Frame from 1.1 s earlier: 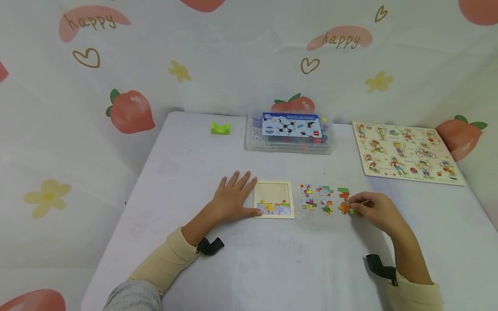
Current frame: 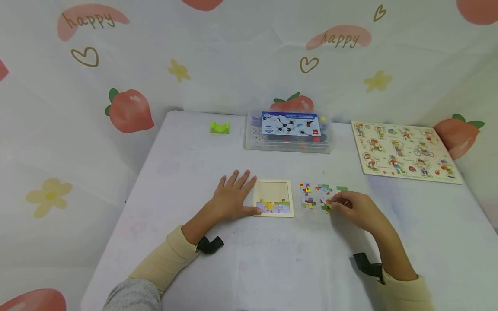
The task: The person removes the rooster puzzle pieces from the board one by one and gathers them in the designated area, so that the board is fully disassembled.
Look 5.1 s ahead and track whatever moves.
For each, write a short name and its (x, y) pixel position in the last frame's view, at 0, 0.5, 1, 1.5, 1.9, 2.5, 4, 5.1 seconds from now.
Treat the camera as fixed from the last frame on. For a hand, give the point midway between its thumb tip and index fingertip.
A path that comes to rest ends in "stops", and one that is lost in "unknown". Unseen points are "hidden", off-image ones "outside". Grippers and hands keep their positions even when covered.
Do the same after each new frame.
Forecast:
lavender corner puzzle piece with yellow edge: (261, 206) (261, 206) (261, 206) (261, 206) (261, 206) (262, 206) (278, 204) (309, 213)
right hand: (331, 207) (286, 210) (264, 208) (264, 206) (263, 206) (263, 204) (281, 202) (311, 214)

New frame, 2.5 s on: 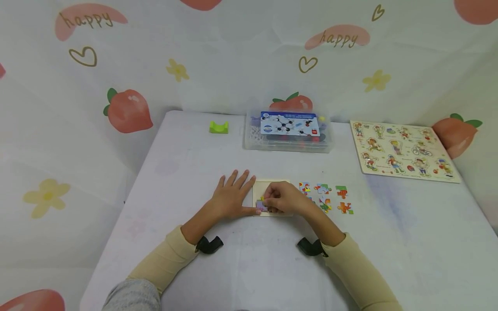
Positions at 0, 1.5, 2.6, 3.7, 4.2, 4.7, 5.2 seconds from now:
lavender corner puzzle piece with yellow edge: (261, 206) (277, 204) (308, 212) (308, 220) stops
right hand: (263, 204) (280, 202) (310, 214) (309, 205) (276, 206) stops

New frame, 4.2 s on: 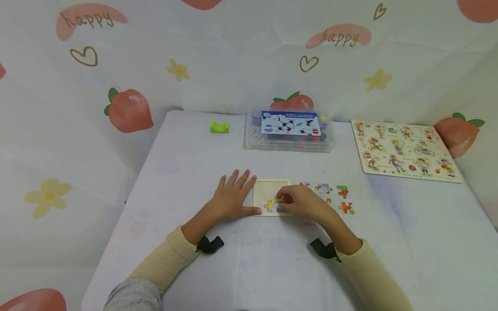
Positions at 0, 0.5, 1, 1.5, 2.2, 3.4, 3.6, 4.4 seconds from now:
yellow and lavender puzzle piece: (272, 206) (271, 205) (271, 206) (277, 205) (306, 208) (329, 223) (329, 223) hidden
right hand: (277, 206) (274, 208) (275, 207) (280, 206) (311, 209) (330, 227) (329, 228) (311, 215)

